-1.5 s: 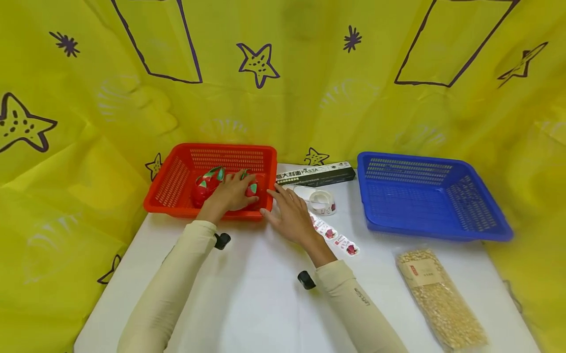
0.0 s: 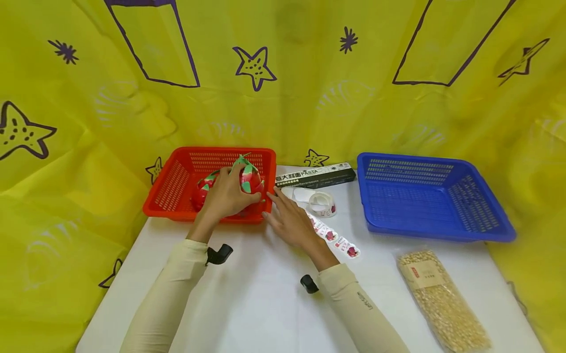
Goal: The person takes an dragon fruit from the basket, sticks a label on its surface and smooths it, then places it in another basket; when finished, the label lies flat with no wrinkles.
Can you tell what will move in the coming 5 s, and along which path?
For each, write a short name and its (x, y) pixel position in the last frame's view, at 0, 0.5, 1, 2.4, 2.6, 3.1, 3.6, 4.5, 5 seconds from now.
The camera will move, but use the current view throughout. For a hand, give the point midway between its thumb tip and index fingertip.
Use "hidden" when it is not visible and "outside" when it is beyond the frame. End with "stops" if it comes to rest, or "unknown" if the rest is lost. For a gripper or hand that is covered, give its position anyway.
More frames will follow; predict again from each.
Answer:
red dragon fruit: (249, 181) (266, 219) (288, 247) (292, 240) (291, 243) stops
white fruit label sticker: (348, 249) (348, 249) hidden (339, 244) (339, 246) (343, 239) (297, 246) (290, 243) (289, 245)
left hand: (255, 179) (274, 216) (297, 246) (300, 237) (299, 240) (295, 244) (296, 244) (294, 237) (296, 229)
right hand: (269, 203) (287, 205) (323, 223) (349, 245) (350, 247) (351, 241) (311, 239) (301, 234) (299, 235)

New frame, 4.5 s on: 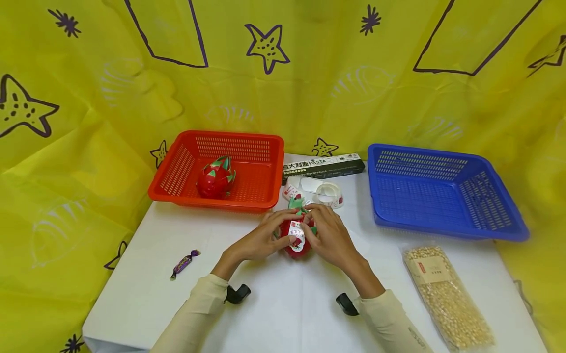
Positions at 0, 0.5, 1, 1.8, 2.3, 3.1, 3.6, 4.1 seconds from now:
right hand: (308, 226) (307, 227) (305, 236) (306, 244) (312, 248) (309, 232) (308, 234) (306, 230)

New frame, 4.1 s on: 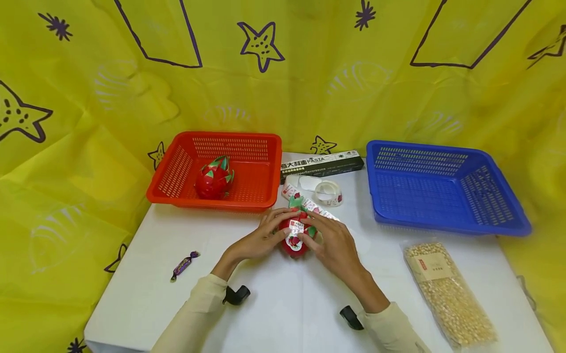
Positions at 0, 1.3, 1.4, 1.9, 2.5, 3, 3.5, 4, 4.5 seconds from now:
red dragon fruit: (295, 235) (292, 229) (292, 228) (301, 221) (385, 176) (402, 184) (395, 192) stops
white fruit label sticker: (295, 234) (296, 231) (296, 231) (306, 227) (390, 178) (405, 184) (398, 190) (400, 190) (404, 192)
left hand: (299, 222) (276, 239) stops
right hand: (305, 229) (292, 225) (292, 225) (302, 220) (387, 169) (403, 179) (398, 185) (397, 184) (402, 187)

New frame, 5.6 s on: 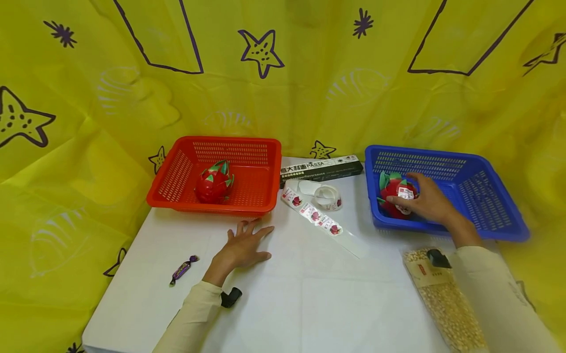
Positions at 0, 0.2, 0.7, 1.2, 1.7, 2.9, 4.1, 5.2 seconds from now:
red dragon fruit: (214, 184) (214, 184) (214, 184) (214, 184) (214, 184) (218, 181) (223, 176) (273, 247)
left hand: (276, 243) (276, 243) (275, 243) (275, 243) (276, 244) (231, 181) (233, 166) (287, 240)
right hand: (404, 185) (398, 177) (336, 175) (281, 184) (274, 191) stops

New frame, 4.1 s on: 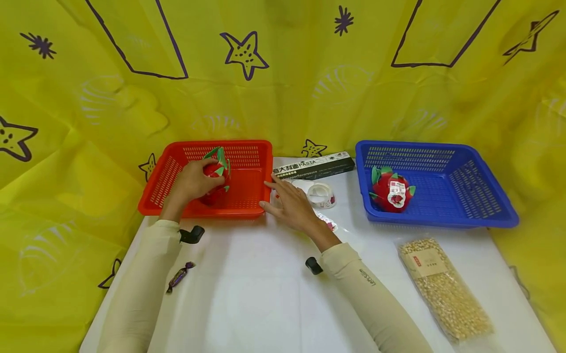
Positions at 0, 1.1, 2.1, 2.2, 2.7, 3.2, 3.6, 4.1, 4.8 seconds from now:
red dragon fruit: (215, 180) (267, 249) (272, 251) (272, 251) (279, 246) stops
left hand: (224, 170) (281, 241) (283, 240) (283, 240) (285, 236) (286, 235) (288, 234) (287, 235) (287, 246)
right hand: (267, 193) (269, 192) (288, 196) (297, 198) (320, 214) (322, 218) (323, 221) (324, 219) (328, 223)

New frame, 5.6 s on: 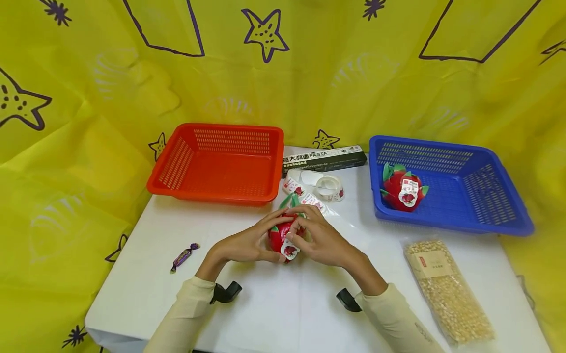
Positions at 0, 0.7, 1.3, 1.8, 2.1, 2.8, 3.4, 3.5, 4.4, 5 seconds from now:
left hand: (293, 237) (295, 233) (295, 225) (293, 234) (295, 233) (294, 226) (295, 230) (295, 232) (266, 236) (270, 237)
right hand: (295, 239) (293, 226) (302, 237) (297, 246) (298, 246) (299, 244) (297, 241) (297, 242) (282, 228) (284, 228)

